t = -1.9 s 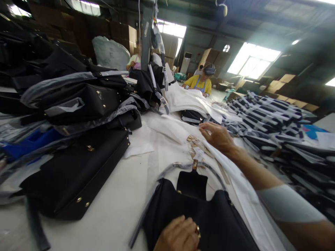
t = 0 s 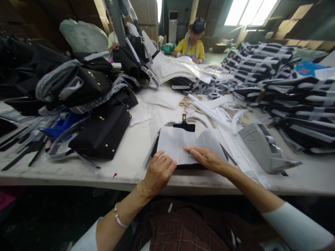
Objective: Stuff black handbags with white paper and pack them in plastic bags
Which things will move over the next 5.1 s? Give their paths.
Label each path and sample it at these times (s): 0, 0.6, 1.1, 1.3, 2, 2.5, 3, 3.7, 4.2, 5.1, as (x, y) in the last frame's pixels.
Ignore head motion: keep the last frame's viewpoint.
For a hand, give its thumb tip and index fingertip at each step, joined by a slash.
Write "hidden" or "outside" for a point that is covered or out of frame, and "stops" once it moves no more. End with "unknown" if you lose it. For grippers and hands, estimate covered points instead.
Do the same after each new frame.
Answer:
left hand: (174, 163)/(176, 164) (186, 151)/(189, 150) (182, 152)/(187, 147) (185, 153)/(187, 149) (184, 154)/(186, 150) (184, 154)/(186, 148) (183, 153)/(185, 149) (184, 147)/(187, 143) (185, 145)/(181, 137) (183, 137)/(179, 139)
right hand: (190, 153)/(183, 149) (189, 160)/(182, 154) (188, 154)/(188, 155) (188, 156)/(190, 156) (189, 152)/(188, 154) (190, 153)/(186, 153) (189, 154)/(188, 154) (190, 144)/(189, 146) (186, 142)/(184, 137) (186, 136)/(191, 139)

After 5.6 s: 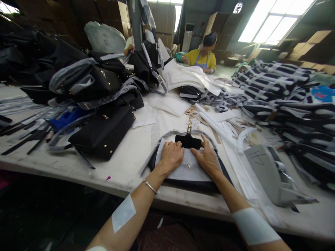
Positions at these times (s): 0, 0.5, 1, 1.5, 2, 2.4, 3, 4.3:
left hand: (183, 148)/(181, 148) (170, 150)/(175, 143) (169, 148)/(176, 145) (170, 149)/(177, 147) (184, 178)/(192, 176) (185, 178)/(191, 176) (185, 182)/(190, 180) (185, 182)/(186, 162)
right hand: (193, 147)/(201, 134) (194, 157)/(188, 151) (192, 166)/(184, 165) (190, 171)/(186, 167) (190, 170)/(185, 165) (189, 172)/(184, 168) (188, 170)/(186, 172) (196, 171)/(195, 158)

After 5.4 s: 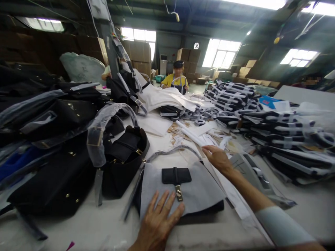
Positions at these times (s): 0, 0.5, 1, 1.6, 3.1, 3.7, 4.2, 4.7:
white paper sheet: (179, 190) (179, 190) (181, 183) (179, 185) stops
long white foam strip: (198, 142) (202, 131) outside (184, 215) hidden hidden hidden hidden
short white foam strip: (203, 129) (203, 129) (203, 129) (203, 129) (203, 129) (203, 129) (204, 129) (224, 126)
left hand: (175, 220)/(184, 205) (173, 217)/(184, 204) (170, 206)/(186, 200) (177, 212)/(185, 199) (173, 217)/(186, 206) (177, 221)/(185, 207) unknown
right hand: (203, 150)/(201, 149) (210, 141)/(210, 137) outside/(230, 250) (206, 220)/(200, 216) (193, 209)/(184, 189) (192, 157)/(190, 156) (203, 133)/(196, 130) (217, 122)/(216, 125)

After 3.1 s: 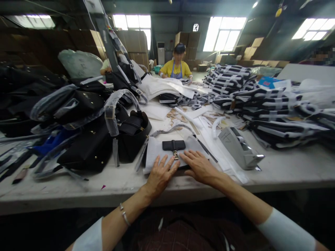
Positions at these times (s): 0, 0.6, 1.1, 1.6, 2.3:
short white foam strip: (198, 112) (198, 112) (199, 112) (214, 106) (179, 154)
right hand: (184, 165)/(178, 154) (185, 132)/(185, 132) (197, 115)/(192, 113) (208, 103)/(207, 105) (183, 157)/(176, 153)

